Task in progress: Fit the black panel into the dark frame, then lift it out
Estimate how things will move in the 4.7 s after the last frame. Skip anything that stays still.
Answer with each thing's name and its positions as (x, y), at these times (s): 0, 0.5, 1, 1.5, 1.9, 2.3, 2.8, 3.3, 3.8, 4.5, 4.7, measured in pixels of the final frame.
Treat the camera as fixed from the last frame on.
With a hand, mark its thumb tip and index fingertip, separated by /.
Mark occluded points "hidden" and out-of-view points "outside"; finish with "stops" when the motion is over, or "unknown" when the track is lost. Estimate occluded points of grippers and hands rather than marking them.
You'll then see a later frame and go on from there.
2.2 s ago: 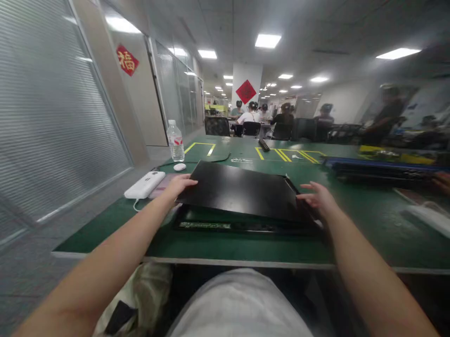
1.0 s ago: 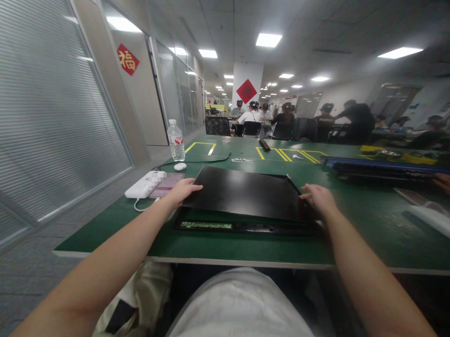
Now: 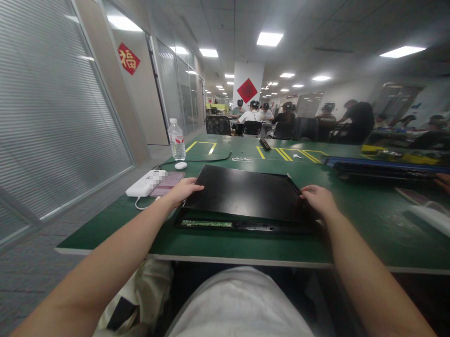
left hand: (208, 190)/(206, 185) (208, 190)/(206, 186) (207, 191)/(205, 186) (205, 190)/(203, 177) (204, 190)/(203, 177) (207, 187)/(206, 179) (207, 185)/(206, 175) (205, 187)/(203, 175) (207, 188)/(204, 177) stops

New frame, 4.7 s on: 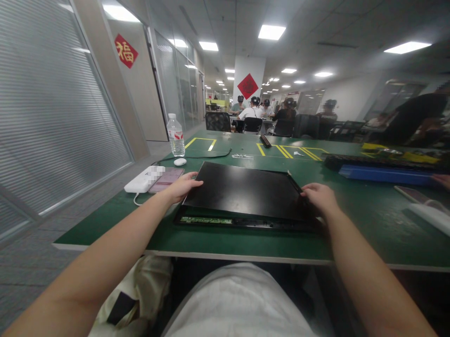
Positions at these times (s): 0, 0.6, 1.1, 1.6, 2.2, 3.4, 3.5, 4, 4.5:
left hand: (206, 184)/(204, 175) (206, 182)/(201, 176) (206, 190)/(200, 185) (204, 191)/(201, 188) (203, 192)/(200, 187) (196, 217)/(212, 190) (196, 217)/(214, 190) (198, 215)/(216, 192) (201, 189)/(201, 185)
right hand: (306, 193)/(302, 190) (306, 193)/(301, 191) (305, 193)/(301, 190) (305, 191)/(302, 190) (305, 191)/(302, 191) (293, 195)/(288, 191) (293, 195)/(288, 191) (294, 194)/(289, 192) (299, 193)/(294, 190)

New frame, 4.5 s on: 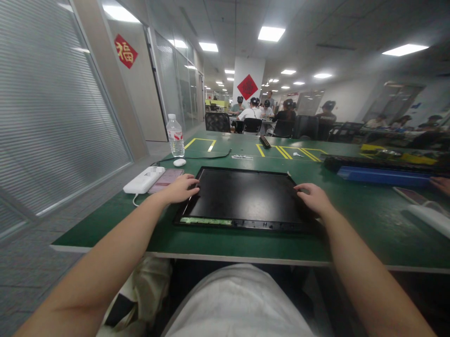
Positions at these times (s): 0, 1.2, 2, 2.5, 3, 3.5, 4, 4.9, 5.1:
left hand: (201, 190)/(201, 186) (193, 190)/(200, 185) (192, 190)/(198, 186) (193, 190)/(198, 186) (191, 190)/(199, 187) (191, 190)/(199, 186) (190, 190)/(198, 185) (192, 190)/(202, 181) (195, 186)/(202, 173)
right hand: (298, 194)/(294, 191) (305, 199)/(298, 196) stops

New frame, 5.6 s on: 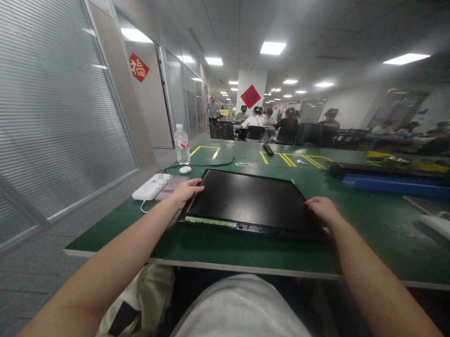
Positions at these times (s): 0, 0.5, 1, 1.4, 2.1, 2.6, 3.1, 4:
black flat panel: (250, 198) (250, 199) (248, 196) (249, 193) (258, 186) (293, 179) hidden hidden
left hand: (206, 189)/(203, 179) (207, 193)/(207, 182) (206, 188)/(207, 178) (207, 185)/(208, 171) (201, 178)/(202, 167) (203, 192)/(203, 186) (195, 196)/(202, 189) (195, 197)/(204, 190)
right hand: (310, 209)/(304, 206) (310, 209)/(303, 205) (309, 208)/(304, 205) (306, 197)/(304, 198) (315, 185)/(305, 189) (333, 186)/(331, 187) unknown

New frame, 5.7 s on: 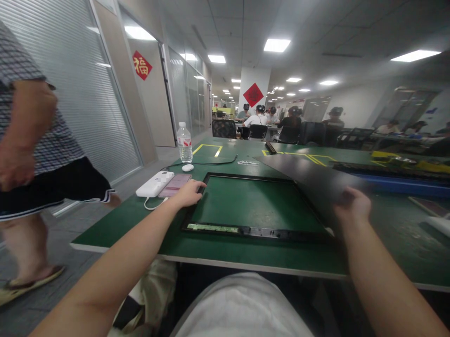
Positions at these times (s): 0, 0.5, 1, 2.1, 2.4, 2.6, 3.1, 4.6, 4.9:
black flat panel: (316, 180) (294, 174) (269, 181) (262, 170) (257, 186) (257, 190) stops
left hand: (199, 195)/(206, 187) (211, 180)/(210, 175) (211, 180)/(212, 173) (207, 178)/(202, 166) (210, 185)/(206, 175) (214, 190)/(209, 179) (215, 194)/(212, 177) stops
right hand: (343, 189)/(347, 185) (341, 188)/(337, 183) (327, 187)/(323, 183) (316, 186)/(315, 175) (307, 192)/(304, 186) (306, 195)/(301, 188) stops

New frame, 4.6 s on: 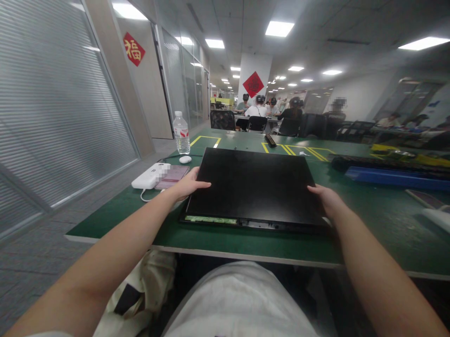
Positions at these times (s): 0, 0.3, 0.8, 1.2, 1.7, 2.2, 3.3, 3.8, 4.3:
right hand: (304, 189)/(298, 182) (305, 189)/(299, 183) (304, 190)/(299, 185) (303, 191)/(299, 186) (303, 191)/(299, 185) (303, 191)/(298, 185) (302, 190)/(302, 185) (313, 187)/(313, 182) (313, 190)/(311, 186)

